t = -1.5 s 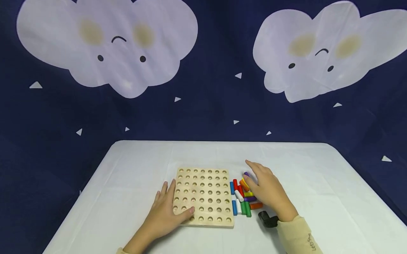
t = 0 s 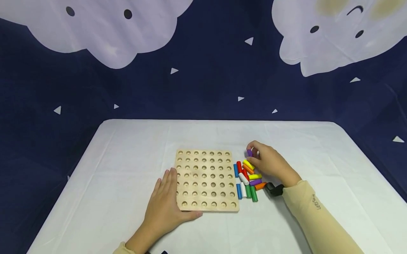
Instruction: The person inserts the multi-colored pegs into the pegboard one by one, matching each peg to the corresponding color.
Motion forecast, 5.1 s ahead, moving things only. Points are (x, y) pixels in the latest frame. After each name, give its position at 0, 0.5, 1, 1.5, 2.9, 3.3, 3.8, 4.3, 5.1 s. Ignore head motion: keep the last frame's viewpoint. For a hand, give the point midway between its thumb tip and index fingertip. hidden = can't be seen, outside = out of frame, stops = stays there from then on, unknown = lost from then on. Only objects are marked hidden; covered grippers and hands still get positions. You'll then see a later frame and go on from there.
purple peg: (250, 153) (227, 148) (221, 149) stops
purple peg: (256, 182) (256, 182) (256, 182) (256, 182) (256, 176) (248, 150) (236, 146) (229, 149) (229, 150)
right hand: (248, 156) (226, 150) (218, 152) (244, 156) (256, 180) (245, 153) (234, 149) (227, 151) (238, 148)

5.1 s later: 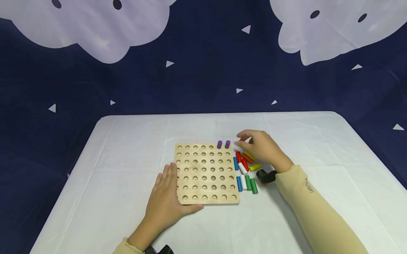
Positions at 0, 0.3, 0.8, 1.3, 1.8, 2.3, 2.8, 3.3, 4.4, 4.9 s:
yellow peg: (249, 155) (249, 155) (251, 152) (242, 144) (222, 149) stops
yellow peg: (255, 167) (255, 167) (255, 167) (255, 167) (255, 167) (255, 167) (255, 167) (257, 167) (250, 150) (239, 147)
right hand: (237, 142) (250, 152) (251, 156) (242, 146) (222, 151) (220, 154) (243, 158) (255, 169) (247, 152) (237, 148)

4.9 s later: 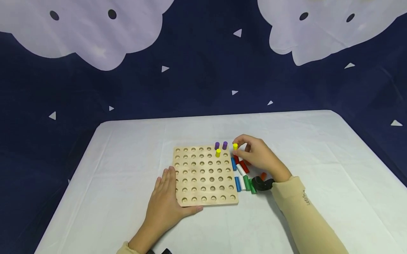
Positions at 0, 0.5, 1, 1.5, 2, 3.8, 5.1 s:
yellow peg: (235, 147) (227, 150) stops
red peg: (244, 167) (244, 167) (244, 167) (244, 167) (243, 164) (227, 155) (219, 160)
right hand: (234, 149) (225, 151) (225, 154) (236, 152) (244, 164) (226, 160) (237, 151)

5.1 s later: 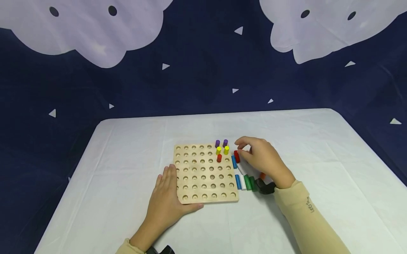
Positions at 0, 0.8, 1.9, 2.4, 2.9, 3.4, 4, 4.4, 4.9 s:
red peg: (237, 157) (238, 156) (235, 151) (229, 155) stops
blue peg: (234, 162) (234, 162) (234, 162) (234, 162) (234, 162) (234, 162) (234, 159) (233, 156) (234, 153)
right hand: (237, 150) (239, 158) (234, 153) (228, 158) (228, 159) (235, 160) (235, 161) (235, 159) (235, 156)

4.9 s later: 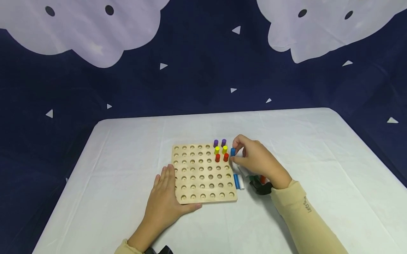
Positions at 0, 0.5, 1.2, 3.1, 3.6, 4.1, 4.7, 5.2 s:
blue peg: (233, 152) (224, 156) (219, 163) stops
blue peg: (237, 181) (237, 181) (237, 181) (237, 177) (236, 176) (236, 175) (235, 175) (235, 168)
right hand: (233, 155) (225, 159) (218, 166) (236, 180) (236, 179) (235, 178) (235, 180) (234, 172)

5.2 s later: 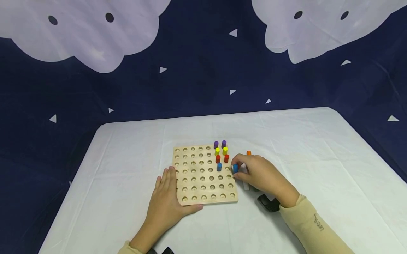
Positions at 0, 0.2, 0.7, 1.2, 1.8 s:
right hand: (234, 173) (231, 170) (227, 168) (235, 164) unknown

